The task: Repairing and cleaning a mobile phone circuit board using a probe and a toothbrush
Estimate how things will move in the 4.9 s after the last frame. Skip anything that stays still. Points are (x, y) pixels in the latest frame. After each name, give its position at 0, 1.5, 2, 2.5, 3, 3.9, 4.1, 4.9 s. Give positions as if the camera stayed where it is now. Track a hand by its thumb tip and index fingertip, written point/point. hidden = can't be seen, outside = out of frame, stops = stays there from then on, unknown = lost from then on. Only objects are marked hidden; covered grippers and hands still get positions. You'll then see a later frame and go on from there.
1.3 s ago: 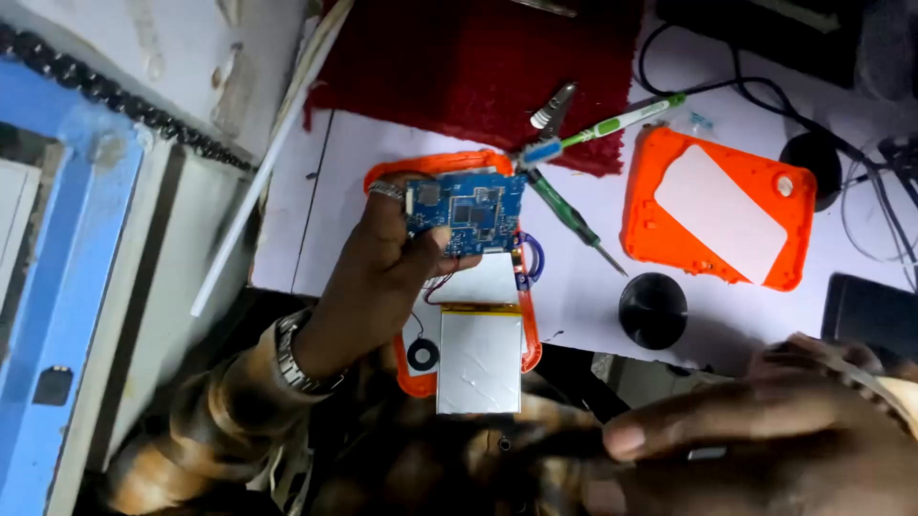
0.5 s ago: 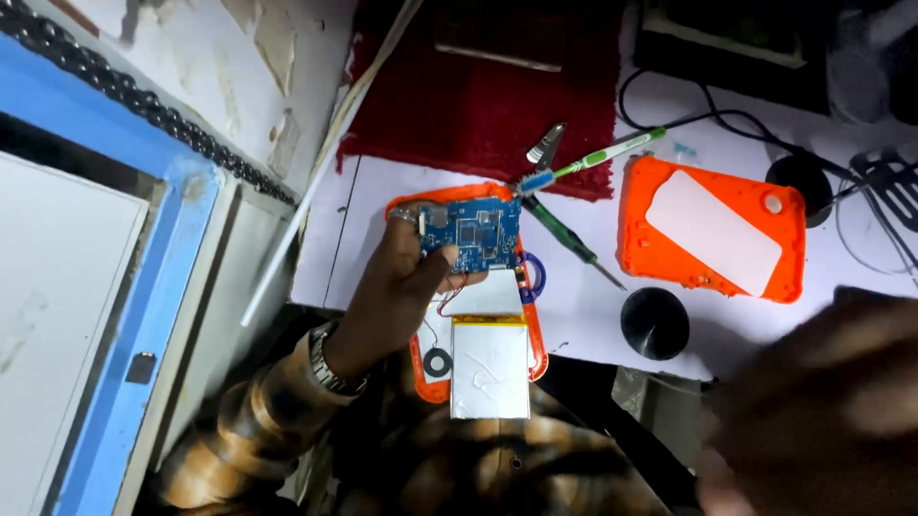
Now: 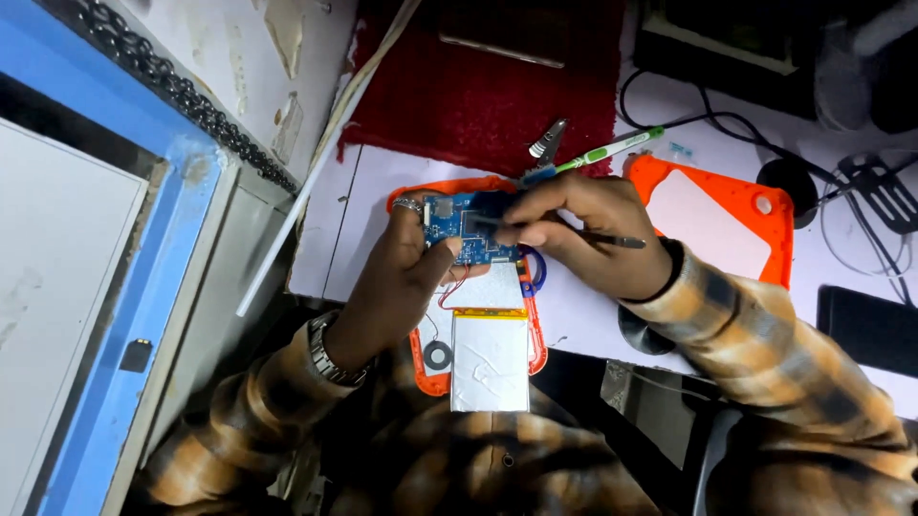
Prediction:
blue circuit board: (470, 229) (476, 243) (484, 242) (484, 240) (480, 239) (485, 242) (484, 239) (476, 209)
black-handled metal probe: (567, 234) (570, 223) (567, 233) (573, 233) (574, 226) (573, 234) (580, 232) (594, 213)
left hand: (458, 238)/(459, 201) (470, 241)/(458, 190) (478, 244)/(468, 198) (479, 241)/(468, 194) (474, 240)/(465, 196) (488, 253)/(471, 198) (485, 248)/(465, 191) (469, 219)/(462, 152)
right hand: (523, 234)/(517, 217) (528, 239)/(508, 243) (527, 244)/(507, 250) (532, 251)/(514, 260) (534, 245)/(514, 259) (530, 243)/(512, 255) (529, 231)/(503, 233) (538, 211)/(547, 198)

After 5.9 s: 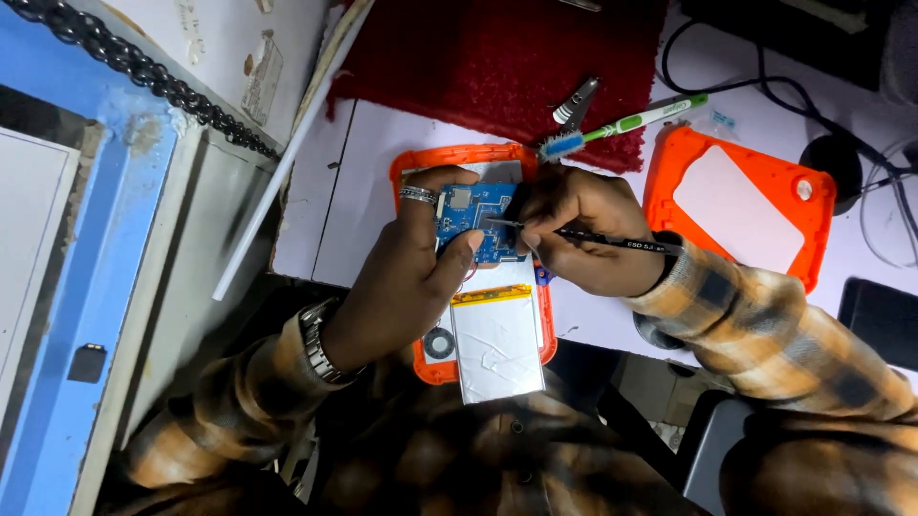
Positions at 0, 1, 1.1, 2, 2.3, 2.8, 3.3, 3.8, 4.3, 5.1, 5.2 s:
left hand: (477, 237)/(472, 187) (471, 240)/(465, 192) (469, 240)/(464, 193) (469, 241)/(467, 194) (469, 240)/(462, 191) (469, 241)/(465, 192) (468, 242)/(466, 192) (467, 238)/(462, 189) (469, 240)/(463, 188) (468, 239)/(456, 200) (468, 240)/(463, 193)

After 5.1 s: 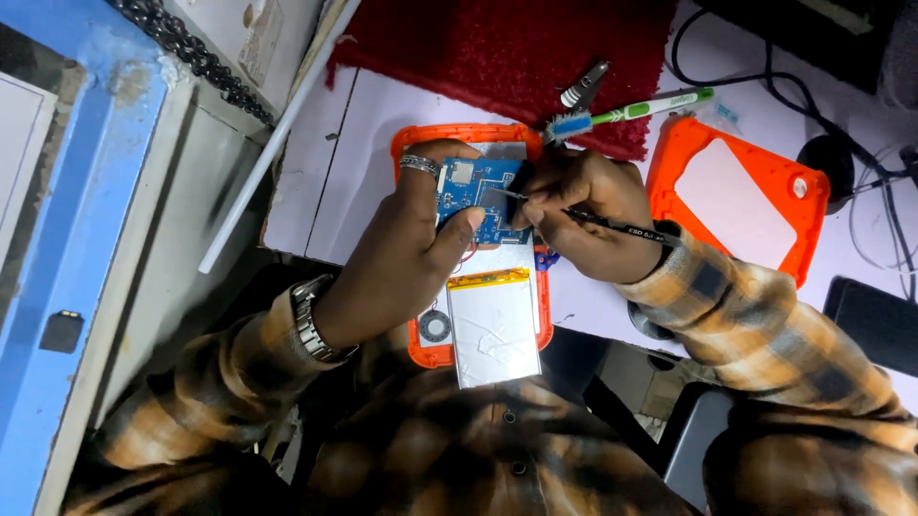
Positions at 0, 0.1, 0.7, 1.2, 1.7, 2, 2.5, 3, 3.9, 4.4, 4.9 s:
blue circuit board: (485, 201) (485, 203) (487, 203) (485, 198) (469, 189) (481, 205) (511, 251) (513, 241) (510, 240) stops
black-handled metal probe: (590, 216) (585, 223) (590, 224) (572, 238) (606, 296) (580, 324) (548, 359) (671, 342) (606, 279) stops
flat silver battery: (493, 328) (493, 328) (493, 328) (493, 328) (493, 328) (490, 339) (497, 328) (511, 322) stops
left hand: (474, 215)/(463, 173) (474, 215)/(471, 165) (476, 215)/(472, 162) (472, 212)/(468, 158) (456, 200)/(442, 157) (468, 212)/(451, 169) (499, 256)/(494, 204) (505, 253)/(505, 184) (502, 251)/(494, 166) (492, 253)/(492, 176) (493, 253)/(496, 193)
right hand: (528, 206)/(539, 208) (530, 218)/(540, 219) (539, 212)/(545, 217) (533, 215)/(524, 218) (559, 277)/(564, 262) (491, 394)/(483, 330) (512, 358)/(510, 303) (696, 350)/(636, 255) (564, 264)/(590, 267) (552, 267)/(574, 272) (550, 260)/(575, 269)

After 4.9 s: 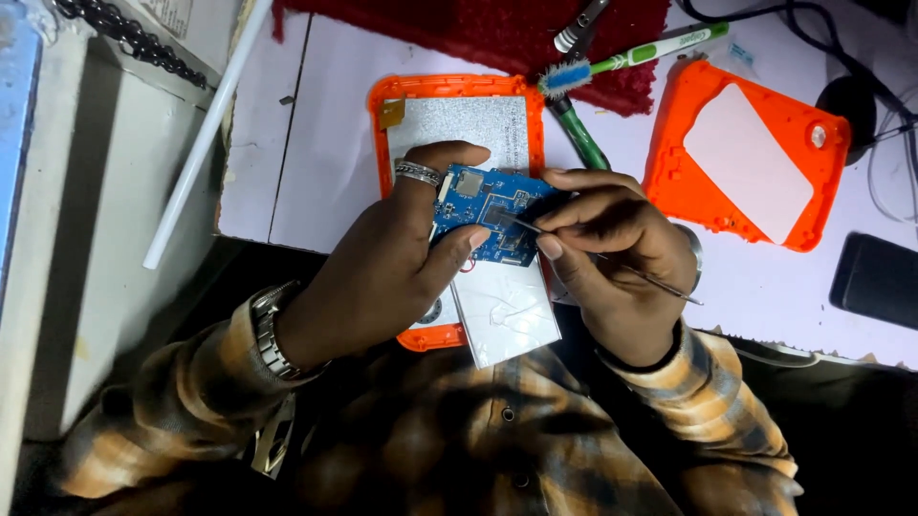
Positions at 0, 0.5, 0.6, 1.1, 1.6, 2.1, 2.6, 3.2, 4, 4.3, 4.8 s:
black-handled metal probe: (602, 258) (601, 258) (593, 261) (664, 261) (667, 68) (717, 172) (612, 226) hidden hidden (805, 82) (620, 208)
green and white toothbrush: (637, 56) (637, 56) (637, 56) (637, 56) (638, 55) (624, 181) (562, 235) (659, 140) (639, 83) (642, 52) (637, 54)
left hand: (479, 233)/(479, 162) (476, 233)/(479, 173) (478, 233)/(478, 173) (476, 231)/(476, 177) (474, 233)/(476, 179) (475, 235)/(475, 176) (450, 249)/(462, 170) (468, 225)/(463, 169) stops
right hand: (544, 239)/(573, 248) (544, 241)/(574, 254) (541, 244)/(575, 262) (602, 238)/(635, 249) (678, 61)/(655, 36) (630, 174)/(620, 162) (568, 202)/(563, 190) (682, 132)/(653, 130) (660, 81)/(640, 94) (746, 86)/(785, 40) (570, 220)/(594, 205)

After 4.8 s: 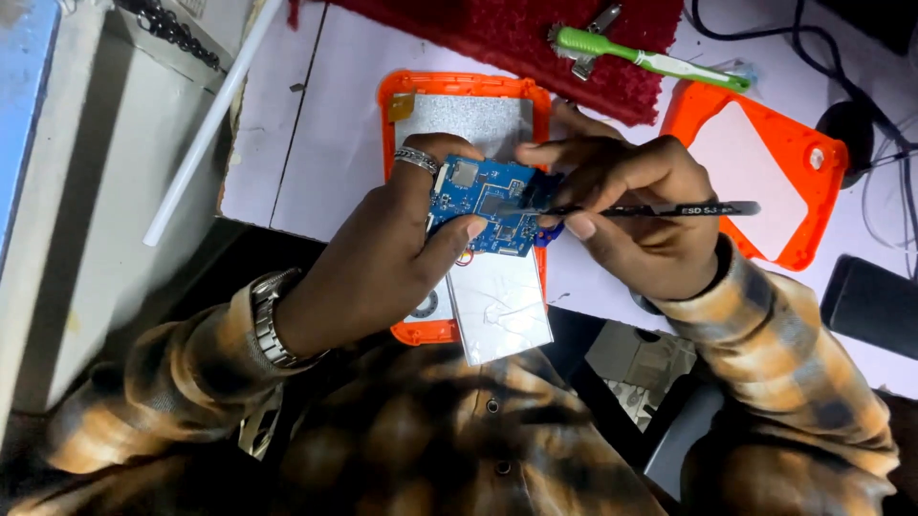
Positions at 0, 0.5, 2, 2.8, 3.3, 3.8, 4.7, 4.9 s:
right hand: (574, 220)/(598, 206) (563, 213)/(565, 210) (558, 215)/(567, 210) (556, 216)/(561, 211) (554, 212)/(552, 213) (552, 213)/(545, 218) (554, 212)/(552, 216) (554, 212)/(550, 211)

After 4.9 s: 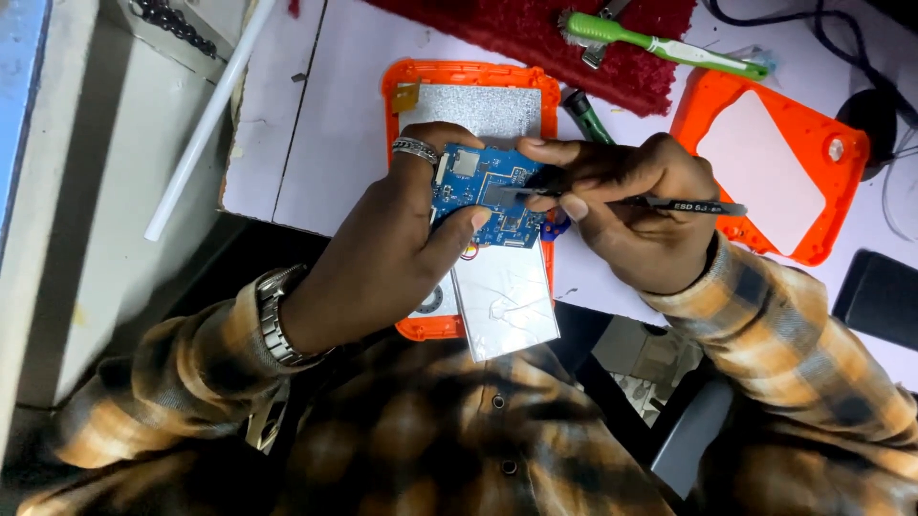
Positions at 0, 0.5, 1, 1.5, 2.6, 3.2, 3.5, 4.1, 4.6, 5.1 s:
black-handled metal probe: (624, 199) (619, 205) (617, 205) (616, 209) (617, 206) (623, 208) (620, 207) (660, 174) (593, 172) (541, 204)
right hand: (563, 206)/(559, 205) (560, 206)/(554, 213) (556, 203)/(547, 215) (557, 208)/(543, 208) (558, 206)/(545, 209) (561, 207)/(549, 211) (560, 207)/(548, 211) (622, 174)/(599, 152) (609, 176)/(582, 137) (571, 209)/(553, 201)

